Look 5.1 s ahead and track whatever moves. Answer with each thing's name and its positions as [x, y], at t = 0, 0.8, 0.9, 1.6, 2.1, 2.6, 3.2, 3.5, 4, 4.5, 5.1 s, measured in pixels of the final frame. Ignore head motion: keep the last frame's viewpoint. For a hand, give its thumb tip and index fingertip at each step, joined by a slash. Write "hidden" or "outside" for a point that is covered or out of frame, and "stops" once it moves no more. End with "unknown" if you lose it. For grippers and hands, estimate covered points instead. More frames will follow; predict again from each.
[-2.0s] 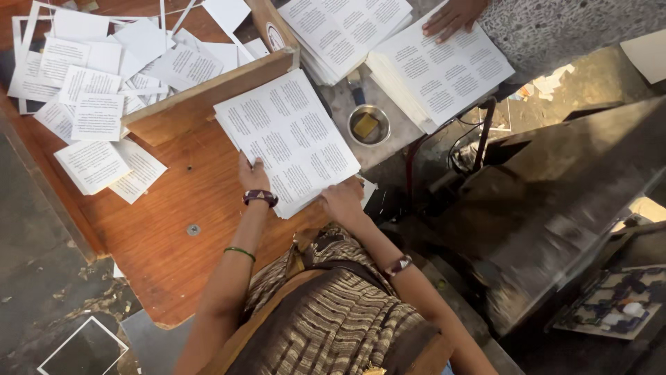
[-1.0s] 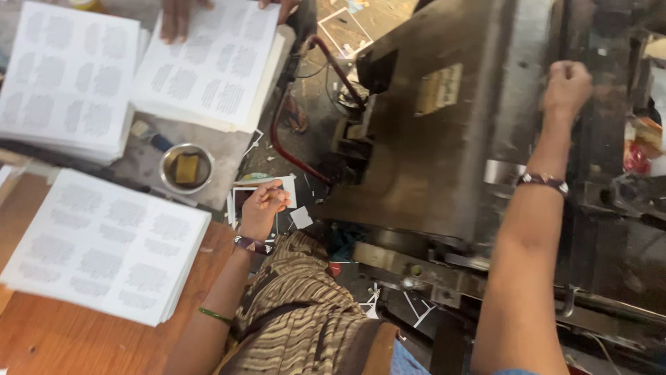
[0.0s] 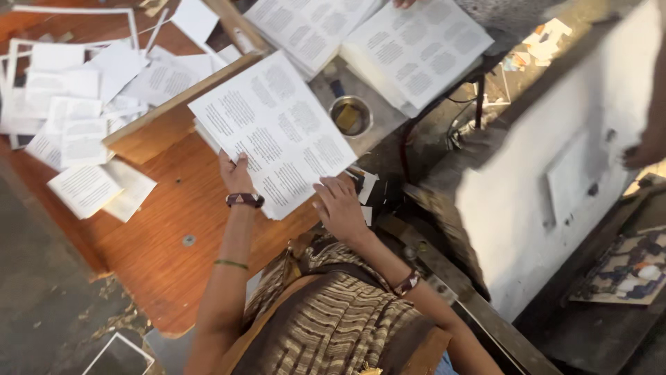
printed paper sheet: [575, 172] hidden hidden [510, 203] [301, 126] [269, 139] [253, 142] [253, 142] [253, 142] hidden hidden
printed paper sheet: [418, 50] [418, 50] [418, 50] [418, 50] [418, 50] hidden hidden hidden [471, 145] [260, 142] [262, 143]
left hand: [247, 151]/[233, 134] [234, 156]/[220, 143] [262, 151]/[256, 141] [392, 169]/[393, 161] [271, 148]/[264, 135] [237, 150]/[230, 140] [328, 155]/[328, 142] [397, 184]/[401, 174] [398, 149]/[397, 135] [231, 159]/[225, 146] [220, 162]/[203, 146]
right hand: [317, 203]/[318, 187] [461, 177]/[458, 172] [552, 175]/[548, 174] [538, 181]/[544, 181] [328, 207]/[329, 189] [313, 198]/[313, 192] [628, 181]/[619, 179] outside [441, 183]/[448, 179] [312, 212]/[313, 204] [345, 199]/[345, 195]

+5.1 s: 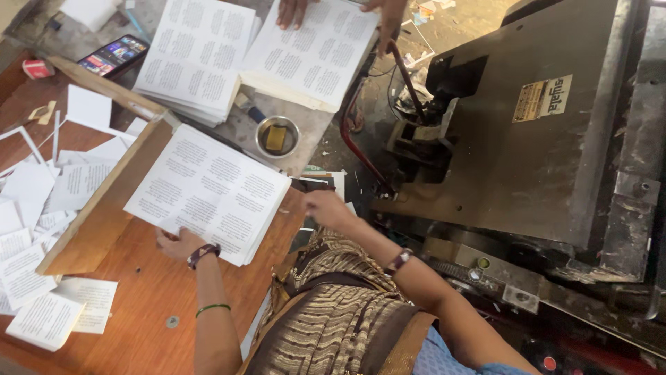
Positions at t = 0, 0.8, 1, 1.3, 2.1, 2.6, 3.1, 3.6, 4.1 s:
printed paper sheet: hidden hidden [430, 144] [312, 136] [220, 190] [193, 202] [193, 202] [193, 202] hidden
printed paper sheet: [310, 50] [310, 50] [310, 50] [310, 50] hidden hidden [472, 169] [278, 155] [215, 189]
left hand: [178, 228]/[154, 221] [345, 167]/[343, 157] [339, 159]/[337, 147] [286, 155]/[275, 141] [187, 222]/[162, 218] [278, 184]/[270, 174] [326, 182]/[324, 173] [252, 182]/[239, 172] [195, 218]/[169, 215]
right hand: [308, 211]/[307, 207] [544, 120]/[551, 120] [450, 124]/[464, 110] [325, 199]/[328, 173] [290, 210]/[288, 208] [609, 45]/[599, 48] [497, 110]/[501, 106] [304, 217]/[299, 193] [278, 224]/[281, 215]

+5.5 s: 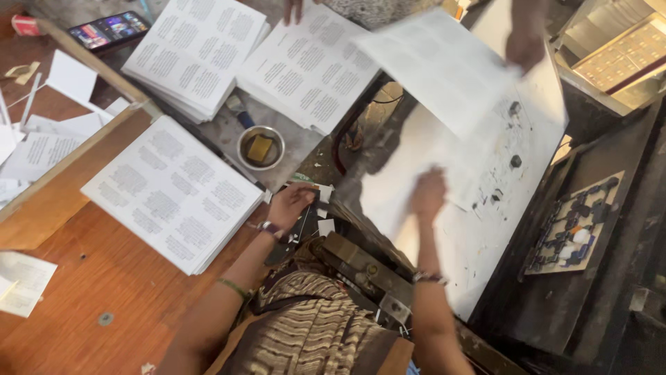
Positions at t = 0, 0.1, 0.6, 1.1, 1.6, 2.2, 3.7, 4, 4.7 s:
printed paper sheet: [401, 177] [386, 143] [167, 188] [170, 194] [170, 194] [170, 194] hidden hidden hidden
printed paper sheet: [437, 71] [437, 71] [437, 71] hidden hidden [424, 190] [173, 193] [165, 194] [165, 194]
printed paper sheet: [309, 68] [309, 68] [309, 68] [309, 68] [309, 68] [309, 68] hidden hidden [294, 156]
left hand: [308, 196]/[308, 185] [308, 186]/[304, 171] [156, 213]/[148, 206] [153, 221]/[135, 218] [287, 193]/[283, 179] [320, 187]/[318, 175] [144, 221]/[95, 215] [250, 195]/[239, 180] [271, 183]/[264, 165]
right hand: [419, 172]/[427, 159] [363, 192]/[372, 174] [256, 189]/[261, 167] [271, 151]/[276, 143] [620, 143]/[623, 141] [436, 174]/[441, 164] [479, 151]/[470, 155] [625, 177]/[630, 178] [294, 236]/[292, 211]

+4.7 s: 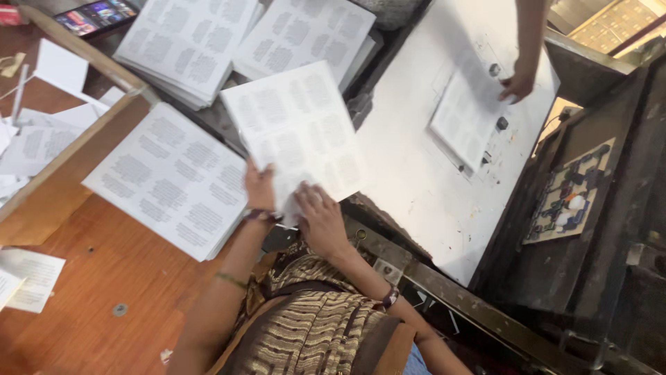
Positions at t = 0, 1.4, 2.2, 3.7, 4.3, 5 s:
printed paper sheet: [293, 138] [164, 181] [164, 181] hidden hidden hidden
printed paper sheet: [468, 112] hidden [287, 139] [173, 183] [173, 183] hidden
printed paper sheet: [304, 36] [304, 36] [304, 36] hidden [348, 126] [180, 177]
left hand: [272, 165]/[264, 148] [181, 190]/[150, 173] [259, 169]/[246, 154] [191, 195]/[161, 181] [309, 170]/[298, 149] [169, 212]/[141, 203]
right hand: [299, 215]/[296, 190] [662, 112]/[649, 112] [288, 220]/[291, 193] [661, 122]/[655, 119] [347, 192]/[358, 174] [249, 223]/[251, 217]

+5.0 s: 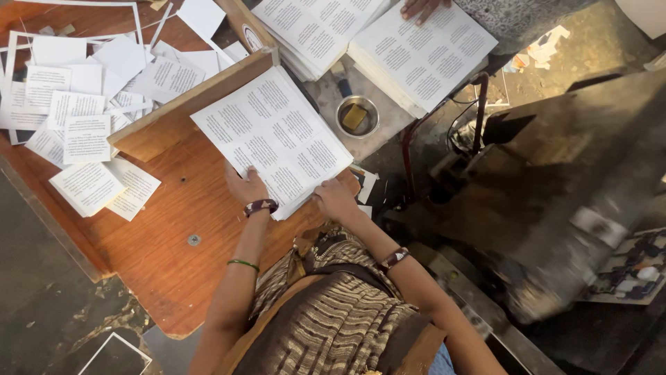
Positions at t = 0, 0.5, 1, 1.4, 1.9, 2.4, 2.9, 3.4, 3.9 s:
printed paper sheet: hidden hidden hidden [486, 191] [298, 133] [273, 139] [263, 141] stops
printed paper sheet: [425, 50] [425, 50] [425, 50] [425, 50] [425, 50] [470, 127] [511, 194] [542, 247] [373, 143]
left hand: [249, 167]/[229, 153] [242, 168]/[209, 155] [269, 161]/[250, 144] [369, 171]/[369, 156] [270, 163]/[259, 148] [250, 174]/[229, 158] [250, 169]/[225, 153] [326, 167]/[316, 146] [338, 150]/[324, 132]
right hand: [314, 199]/[316, 194] [404, 191]/[398, 182] outside [512, 184]/[527, 175] [349, 199]/[352, 180] [320, 199]/[322, 191] [628, 160]/[616, 159] [589, 213]/[601, 204] [357, 205]/[366, 177]

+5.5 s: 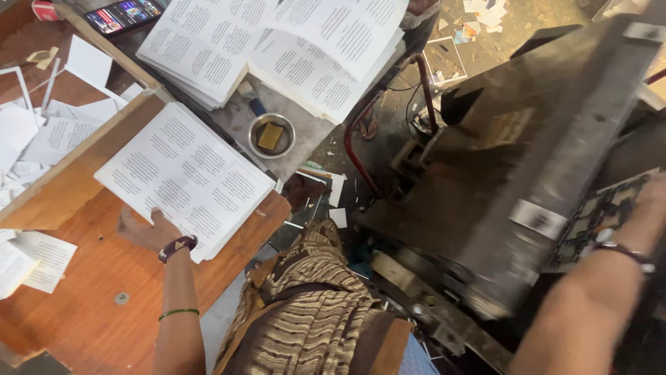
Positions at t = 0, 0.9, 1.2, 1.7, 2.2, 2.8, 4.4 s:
printed paper sheet: [338, 26] [338, 26] hidden hidden hidden [300, 145] [184, 180]
left hand: [157, 211]/[125, 203] [184, 200]/[171, 187] [177, 206]/[149, 204] [171, 203]/[127, 200] [176, 188]/[151, 177] [269, 171]/[257, 152] [265, 192]/[256, 177]
right hand: [624, 175]/[634, 171] [265, 230]/[265, 212] [273, 199]/[277, 188] [334, 159]/[330, 159] [656, 173]/[658, 173] [296, 225]/[301, 196] unknown

